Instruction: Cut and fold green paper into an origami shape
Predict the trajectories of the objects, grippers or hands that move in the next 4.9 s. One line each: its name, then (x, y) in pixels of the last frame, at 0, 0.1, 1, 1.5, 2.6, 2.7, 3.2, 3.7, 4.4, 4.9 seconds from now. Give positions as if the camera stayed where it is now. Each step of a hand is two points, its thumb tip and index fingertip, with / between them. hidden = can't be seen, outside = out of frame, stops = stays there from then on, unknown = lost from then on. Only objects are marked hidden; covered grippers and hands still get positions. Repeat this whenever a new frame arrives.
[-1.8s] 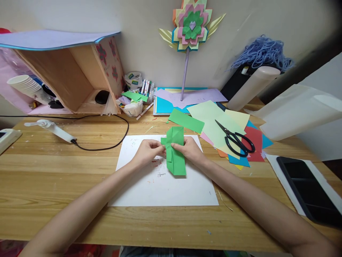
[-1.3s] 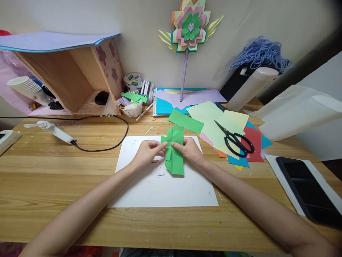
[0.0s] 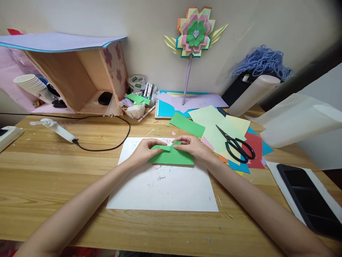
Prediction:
folded green origami paper: (172, 156) (172, 157) (171, 157) (168, 155) (165, 157) (164, 157) (163, 159) (163, 158) (163, 156) (165, 161)
left hand: (163, 150)/(167, 147) (164, 148)/(167, 147) (170, 150)/(165, 147) (167, 148)/(163, 139) (168, 149)/(165, 146) (167, 149)/(165, 145) (165, 150)/(165, 146) (165, 148)/(164, 146) (161, 141)/(161, 141) (165, 152)/(165, 155)
right hand: (174, 147)/(172, 144) (174, 149)/(171, 146) (172, 149)/(170, 151) (171, 146)/(171, 150) (174, 147)/(174, 151) (174, 147)/(174, 151) (169, 153)/(173, 155) (173, 146)/(171, 153) (172, 150)/(176, 154) (175, 143)/(175, 152)

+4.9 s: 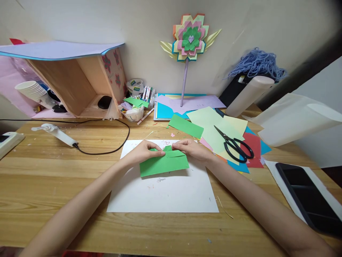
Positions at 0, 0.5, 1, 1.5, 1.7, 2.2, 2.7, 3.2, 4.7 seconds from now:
folded green origami paper: (164, 163) (165, 169) (163, 171) (166, 169) (166, 169) (163, 169) (163, 165) (162, 167) (165, 167)
left hand: (164, 154)/(164, 157) (167, 159)/(166, 161) (170, 161)/(167, 163) (169, 160)/(168, 161) (169, 159)/(167, 160) (168, 159)/(166, 162) (167, 155)/(164, 157) stops
right hand: (173, 144)/(174, 154) (172, 156)/(171, 157) (171, 162)/(173, 161) (173, 159)/(175, 163) (172, 159)/(174, 162) (171, 158)/(172, 161) (170, 154)/(173, 158) (171, 156)/(172, 158) (172, 153)/(172, 156)

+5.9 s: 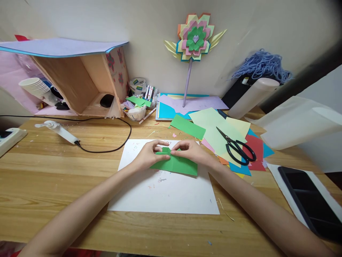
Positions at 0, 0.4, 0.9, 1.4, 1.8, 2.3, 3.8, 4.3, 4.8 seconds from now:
folded green origami paper: (174, 162) (173, 161) (173, 167) (173, 166) (174, 168) stops
left hand: (170, 157)/(169, 146) (166, 146)/(163, 155) (167, 160)/(165, 158) (165, 154)/(162, 161) (167, 156)/(165, 159) (168, 156)/(166, 159) (169, 156)/(165, 160) (168, 157)/(165, 160) (168, 157)/(161, 163)
right hand: (172, 152)/(172, 154) (173, 151)/(173, 153) (170, 157)/(171, 158) (171, 156)/(172, 158) (171, 157)/(172, 160) (172, 156)/(172, 159) (171, 158)/(172, 161) (171, 156)/(172, 159) (171, 159)/(172, 161)

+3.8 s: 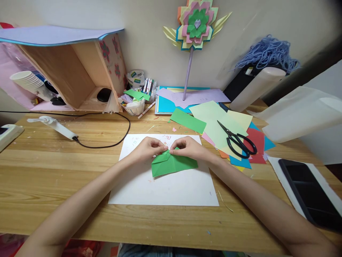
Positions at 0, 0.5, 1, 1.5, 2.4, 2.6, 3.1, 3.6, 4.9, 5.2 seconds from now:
folded green origami paper: (173, 163) (173, 162) (173, 164) (173, 165) (173, 163) (173, 163) (173, 163) (168, 164) (159, 154) (159, 155)
left hand: (169, 150)/(164, 155) (167, 151)/(165, 154) (168, 151)/(161, 158) (167, 154)/(163, 157) (168, 152)/(159, 159) (166, 151)/(162, 159) (165, 153)/(162, 158) (164, 148)/(163, 150) (169, 146)/(165, 137) (169, 146)/(166, 138)

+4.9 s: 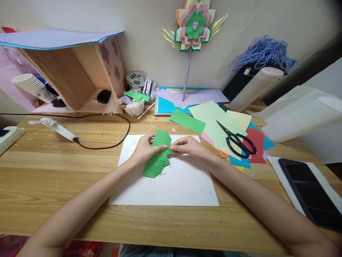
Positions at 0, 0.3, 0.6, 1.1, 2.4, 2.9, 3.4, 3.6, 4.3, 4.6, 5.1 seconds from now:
left hand: (169, 147)/(164, 138) (169, 146)/(165, 139) (169, 148)/(166, 141) (169, 149)/(165, 142) (170, 150)/(163, 144) (170, 152)/(165, 144) (169, 153)/(166, 144) (170, 154)/(167, 145) (169, 149)/(163, 144) (169, 146)/(164, 146) (168, 143)/(160, 146)
right hand: (172, 149)/(177, 154) (171, 149)/(175, 154) (172, 149)/(175, 154) (170, 147)/(174, 153) (173, 154)/(172, 157) (170, 151)/(172, 153) (171, 152)/(174, 155) (172, 153)/(173, 156) (170, 150)/(172, 152) (170, 143)/(174, 147) (171, 145)/(174, 148)

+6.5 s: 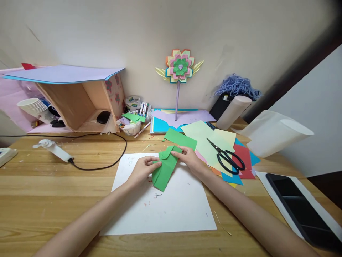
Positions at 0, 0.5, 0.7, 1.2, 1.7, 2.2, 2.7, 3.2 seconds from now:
folded green origami paper: (166, 167) (167, 176) (168, 178) (166, 179) (162, 181) (162, 181) (162, 173) (164, 169)
left hand: (164, 162)/(162, 162) (166, 164)/(165, 168) (166, 163)/(164, 170) (165, 163)/(162, 169) (160, 157)/(159, 164) (161, 157)/(163, 164) (166, 173)/(164, 160) (159, 159)/(161, 159)
right hand: (172, 151)/(170, 151) (167, 161)/(166, 160) (167, 162)/(165, 161) (167, 163)/(163, 160) (173, 167)/(160, 161) (171, 165)/(159, 161) (168, 158)/(161, 153) (170, 154)/(169, 148)

